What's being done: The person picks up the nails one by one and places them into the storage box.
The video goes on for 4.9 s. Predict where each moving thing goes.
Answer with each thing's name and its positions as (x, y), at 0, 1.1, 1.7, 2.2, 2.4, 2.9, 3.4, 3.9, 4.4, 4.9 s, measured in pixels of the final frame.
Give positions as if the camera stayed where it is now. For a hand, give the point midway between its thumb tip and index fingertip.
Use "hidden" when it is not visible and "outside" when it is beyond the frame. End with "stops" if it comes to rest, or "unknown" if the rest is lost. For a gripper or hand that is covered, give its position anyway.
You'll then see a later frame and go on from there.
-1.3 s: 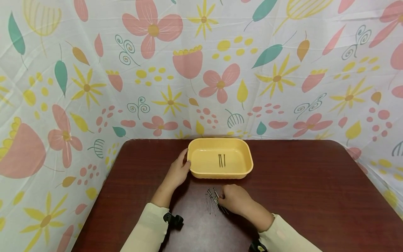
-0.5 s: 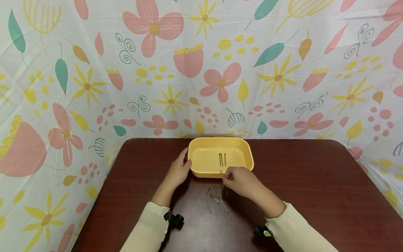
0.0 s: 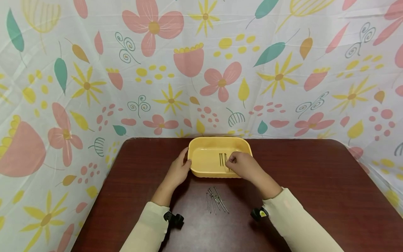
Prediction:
right hand: (236, 165) (238, 161) (237, 161) (235, 161) (235, 161) (236, 161) (237, 160) (233, 161) (229, 184) (227, 193)

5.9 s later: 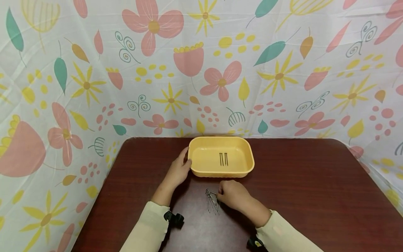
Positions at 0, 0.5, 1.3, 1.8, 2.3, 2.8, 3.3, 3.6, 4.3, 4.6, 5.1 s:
thin metal nail: (216, 195) (218, 194) (219, 186) (223, 171) (228, 157) stops
right hand: (226, 197) (227, 196) (227, 188) (231, 175) (237, 159) (238, 158) (237, 159) stops

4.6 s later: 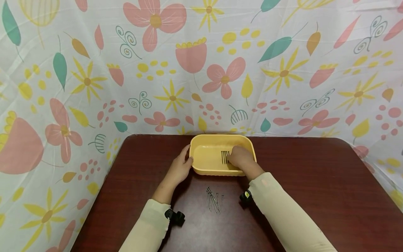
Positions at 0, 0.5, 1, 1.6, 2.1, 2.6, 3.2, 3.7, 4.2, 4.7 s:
right hand: (237, 159) (237, 158) (237, 158) (238, 156) (238, 152) (236, 171) (234, 196) (231, 201) stops

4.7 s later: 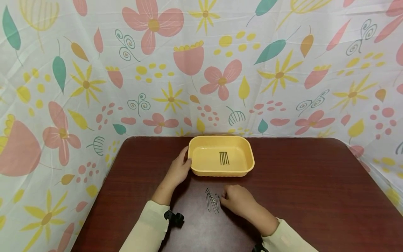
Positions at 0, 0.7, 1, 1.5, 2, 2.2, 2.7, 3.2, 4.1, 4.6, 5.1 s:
thin metal nail: (221, 198) (226, 179) (228, 164) (231, 154) (231, 156) stops
right hand: (231, 201) (232, 180) (236, 166) (237, 152) (239, 155) (239, 156) (239, 156) (239, 157) (238, 158) (237, 154) (236, 152)

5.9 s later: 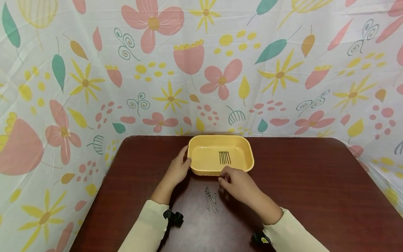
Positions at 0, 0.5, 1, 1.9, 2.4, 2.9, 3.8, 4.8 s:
thin metal nail: (215, 200) (215, 200) (216, 199) (218, 197) (229, 175) (232, 156) stops
right hand: (226, 180) (225, 195) (225, 196) (227, 196) (233, 170) (238, 153) stops

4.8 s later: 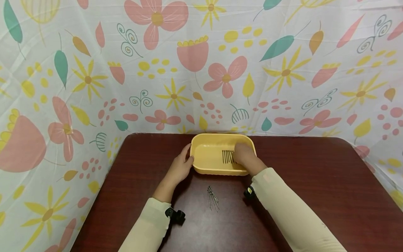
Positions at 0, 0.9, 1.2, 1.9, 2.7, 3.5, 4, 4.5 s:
right hand: (243, 155) (242, 155) (242, 151) (246, 145) (256, 146) (261, 147) stops

